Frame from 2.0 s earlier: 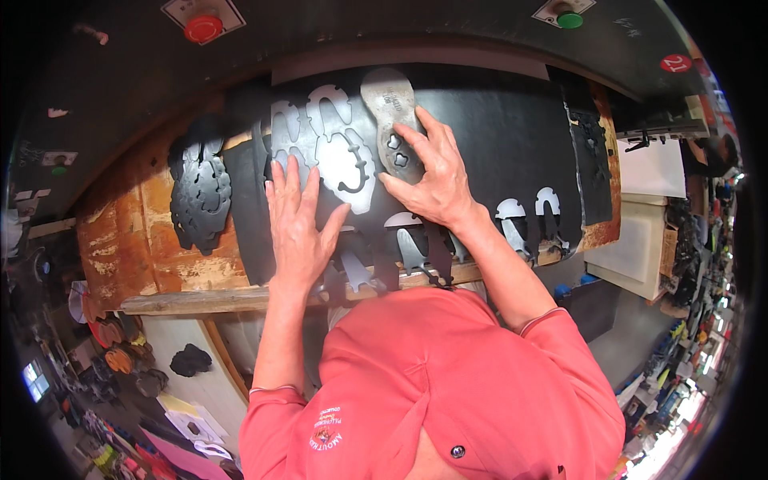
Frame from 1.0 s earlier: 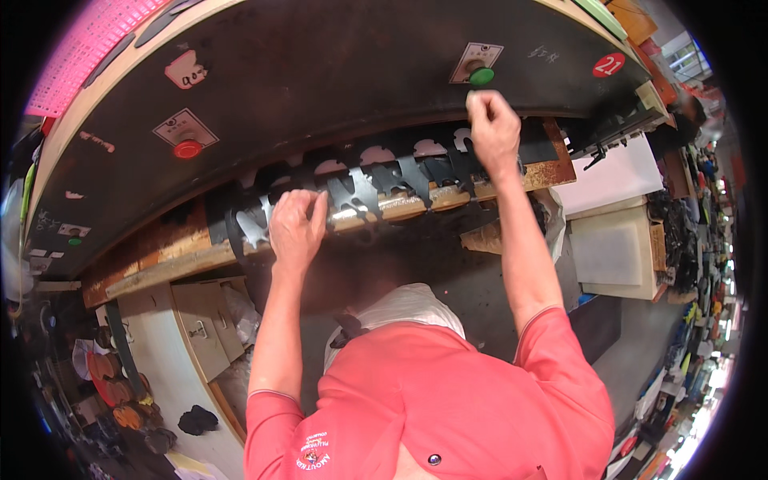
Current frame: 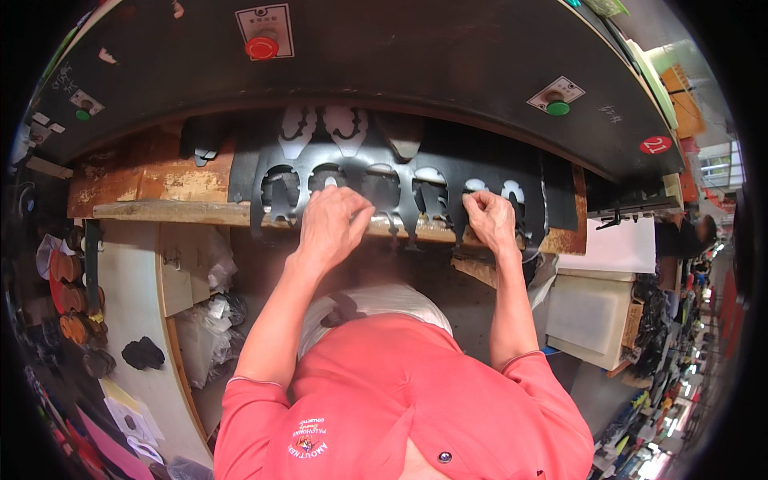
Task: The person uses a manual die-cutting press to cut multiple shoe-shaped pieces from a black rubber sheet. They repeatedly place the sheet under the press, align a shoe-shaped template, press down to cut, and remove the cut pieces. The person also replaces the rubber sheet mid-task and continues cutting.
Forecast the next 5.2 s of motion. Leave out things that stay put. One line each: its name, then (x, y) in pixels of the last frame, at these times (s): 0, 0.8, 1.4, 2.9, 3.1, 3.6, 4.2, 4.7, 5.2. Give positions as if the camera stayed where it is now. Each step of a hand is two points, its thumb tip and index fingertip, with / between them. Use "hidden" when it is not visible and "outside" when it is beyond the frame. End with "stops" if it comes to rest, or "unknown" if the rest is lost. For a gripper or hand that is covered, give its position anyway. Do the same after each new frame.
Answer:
sole-shaped metal cutting die: (402, 132) (410, 113) (430, 112) (433, 116) (432, 115) (423, 119) (424, 122) (431, 135) (431, 135)
black rubber sheet with cutouts: (390, 168) (398, 156) (407, 158) (407, 158) (413, 158) (396, 172) (398, 158) (406, 170) (409, 177)
worn wooden sliding press table: (336, 180) (346, 162) (346, 162) (346, 162) (346, 162) (346, 162) (346, 162) (370, 178) (371, 190)
black rubber sole cutout: hidden (389, 131) (402, 152) (213, 141) stops
left hand: (368, 212)/(362, 209) (367, 161)/(368, 140) (390, 127)/(382, 114) (278, 104)/(272, 88) (359, 145)/(355, 111) (338, 146)/(334, 112) (356, 197)/(361, 188) (372, 198)/(366, 199) (379, 168)/(368, 173)
right hand: (466, 195)/(470, 203) (406, 141)/(417, 113) (437, 128)/(432, 112) (441, 134)/(437, 112) (441, 132)/(436, 112) (413, 155)/(430, 124) (413, 162)/(436, 128) (520, 127)/(522, 131) (480, 185)/(488, 195)

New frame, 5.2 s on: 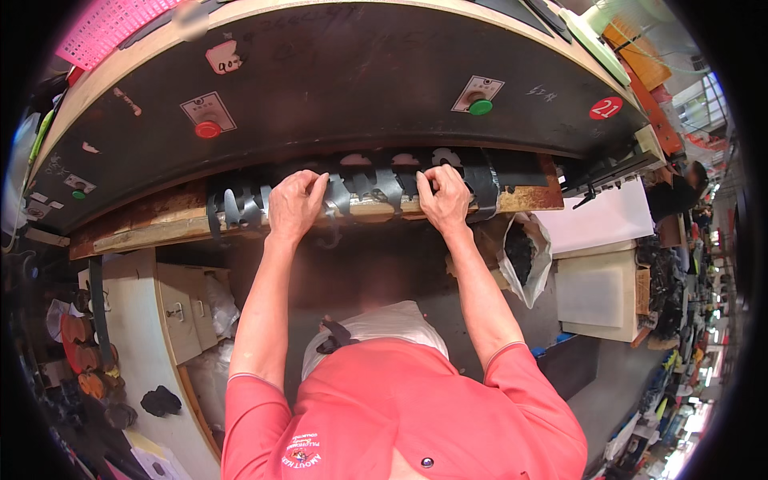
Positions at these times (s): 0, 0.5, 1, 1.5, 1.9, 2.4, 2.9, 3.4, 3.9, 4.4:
sole-shaped metal cutting die: (367, 138) (367, 138) (367, 138) (371, 123) (388, 119) (391, 121) (389, 124) (388, 123) (403, 119) (390, 120)
black rubber sheet with cutouts: (358, 180) (357, 182) (346, 170) (349, 175) (350, 180) stops
worn wooden sliding press table: (324, 198) (317, 198) (304, 180) stops
black rubber sole cutout: hidden hidden hidden hidden (381, 128) (377, 141) (318, 135) (203, 155) (195, 170) (195, 170)
left hand: (324, 176)/(316, 182) (331, 187)/(321, 190) (337, 179)/(332, 177) (341, 174)/(337, 155) (403, 156)/(382, 138) (364, 146)/(366, 143) (278, 142)/(281, 140) (191, 173)/(194, 180) (310, 155)/(299, 127) (299, 149)/(293, 128)
right hand: (422, 172)/(432, 179) (421, 177)/(428, 180) (383, 152)/(397, 136) (371, 146)/(380, 123) (392, 128)/(393, 120) (396, 127)/(396, 118) (398, 127)/(395, 119) (396, 128)/(394, 119) (402, 129)/(410, 114) (389, 151)/(397, 121)

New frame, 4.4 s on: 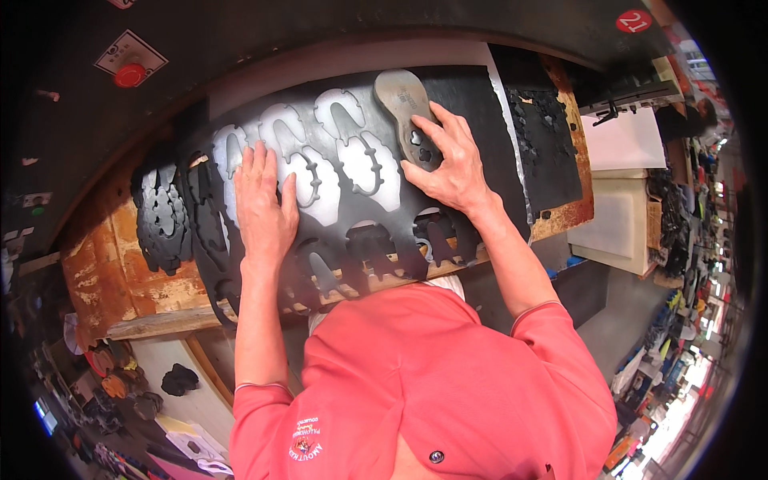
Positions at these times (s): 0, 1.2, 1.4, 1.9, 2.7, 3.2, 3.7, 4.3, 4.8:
sole-shaped metal cutting die: (408, 119) hidden hidden hidden (416, 136) (449, 147) (454, 139) (458, 146) (459, 143)
black rubber sheet with cutouts: (354, 198) (369, 198) (370, 188) (368, 183) (358, 225) stops
worn wooden sliding press table: (330, 210) (342, 218) (336, 213) (343, 208) (319, 230) stops
black rubber sole cutout: hidden hidden hidden hidden hidden hidden (418, 135) (296, 165) (185, 204)
left hand: (287, 179)/(271, 152) (367, 218)/(354, 229) (365, 203)/(349, 214) (361, 196)/(345, 207) (379, 203)/(374, 186) (436, 191)/(408, 169) (426, 171)/(423, 175) (258, 196)/(266, 195) (168, 243)/(172, 253)
right hand: (411, 163)/(418, 119) (518, 127)/(515, 134) (469, 174)/(473, 181) (456, 169)/(460, 172) (411, 195)/(426, 144) (453, 180)/(450, 137) (470, 155)/(457, 126) (471, 164)/(455, 132) (467, 164)/(453, 131)

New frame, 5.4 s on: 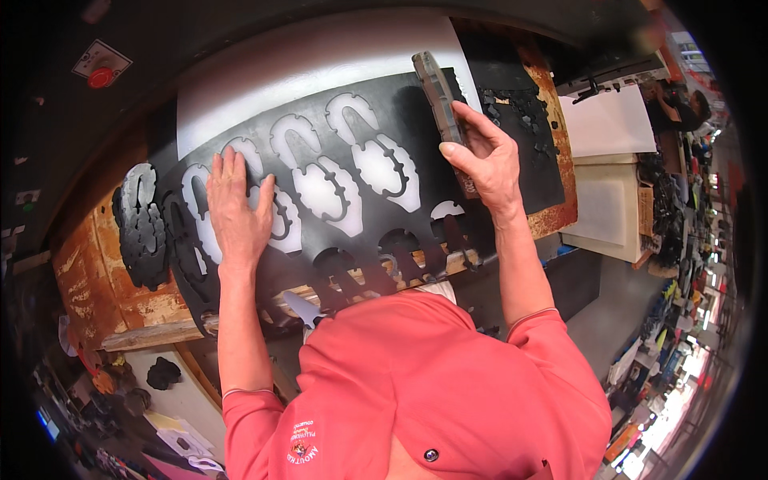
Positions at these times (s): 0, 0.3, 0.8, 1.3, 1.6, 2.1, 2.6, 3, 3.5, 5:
sole-shaped metal cutting die: (444, 122) (421, 122) (395, 111) (403, 114) (416, 124) (416, 124) (416, 124) (416, 124) (402, 175) (542, 150)
black rubber sheet with cutouts: (342, 202) (347, 199) (341, 196) (331, 196) (333, 199) (328, 197) (325, 187) (333, 210) (342, 256) (341, 247)
worn wooden sliding press table: (318, 204) (318, 204) (318, 204) (320, 204) (316, 218) (318, 222) (316, 215) (320, 240) (314, 222) (314, 222)
left hand: (264, 180)/(238, 152) (251, 174)/(231, 150) (225, 171)/(214, 151) (337, 265)/(334, 270) (333, 255)/(325, 266) (320, 227)/(308, 240) (320, 222)/(307, 233) (339, 281)/(327, 290) (368, 223)/(356, 194) (370, 206)/(360, 178)
right hand: (441, 148)/(448, 109) (423, 163)/(432, 121) (407, 160)/(413, 113) (432, 153)/(445, 119) (484, 128)/(486, 127) (444, 186)/(447, 190) (427, 185)/(432, 185) (443, 235)/(448, 237) (409, 252)/(418, 209) (601, 214)/(556, 162)

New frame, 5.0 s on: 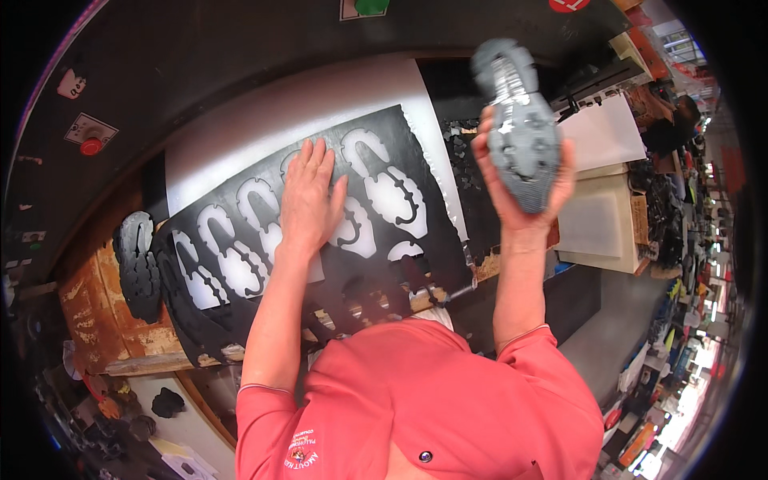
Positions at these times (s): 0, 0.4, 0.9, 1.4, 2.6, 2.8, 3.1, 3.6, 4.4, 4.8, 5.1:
sole-shaped metal cutting die: (517, 126) (456, 137) (418, 135) (442, 148) (396, 150) (394, 150) (408, 174) (442, 157) (435, 152) stops
black rubber sheet with cutouts: (324, 246) (325, 247) (321, 245) (319, 245) (319, 245) (319, 245) (320, 258) (346, 283) (326, 323) (322, 321) (328, 328)
black rubber sole cutout: (518, 128) (456, 137) (431, 139) (401, 142) (138, 245) (138, 258) stops
left hand: (339, 178)/(329, 150) (338, 179)/(328, 151) (336, 177)/(327, 150) (357, 174)/(332, 140) (130, 254)/(124, 247) (168, 231)/(152, 219) (244, 232)/(219, 204) (267, 294)/(260, 287) (315, 335)/(312, 334) (319, 363)/(319, 360) (324, 386)/(330, 382)
right hand: (572, 141)/(513, 100) (501, 131)/(459, 123) (404, 174)/(432, 133) (449, 174)/(441, 135) (390, 194)/(398, 151) (388, 194)/(396, 152) (407, 219)/(416, 176) (437, 205)/(452, 161) (368, 337)/(355, 314) (370, 355)/(371, 340) (382, 392)/(383, 379)

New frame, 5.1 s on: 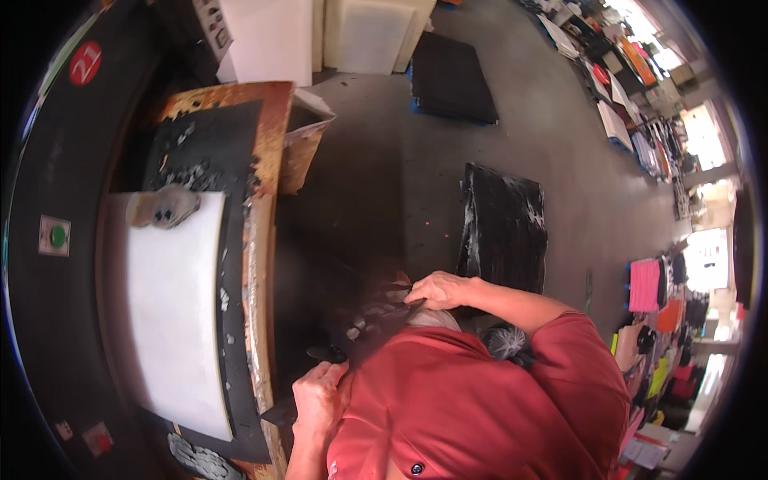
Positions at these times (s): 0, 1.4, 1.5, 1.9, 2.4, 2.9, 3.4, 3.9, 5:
black rubber sheet with cutouts: (354, 330) (421, 242) (430, 230) (416, 142) (419, 180) (425, 178) (498, 145) (483, 241) (483, 241)
left hand: (351, 373)/(345, 366) (404, 193)/(390, 197) (429, 162)/(414, 164) (504, 94)/(494, 91) (511, 157)/(518, 148) (503, 84)/(491, 82) (577, 121)/(576, 118) (480, 282)/(472, 281) (414, 98)/(409, 102)
right hand: (421, 309)/(408, 302) (534, 217)/(536, 221) (546, 201)/(549, 206) (608, 163)/(611, 157) (518, 187)/(508, 161) (564, 163)/(560, 163) (627, 194)/(625, 191) (508, 347)/(512, 341) (486, 195)/(483, 200)

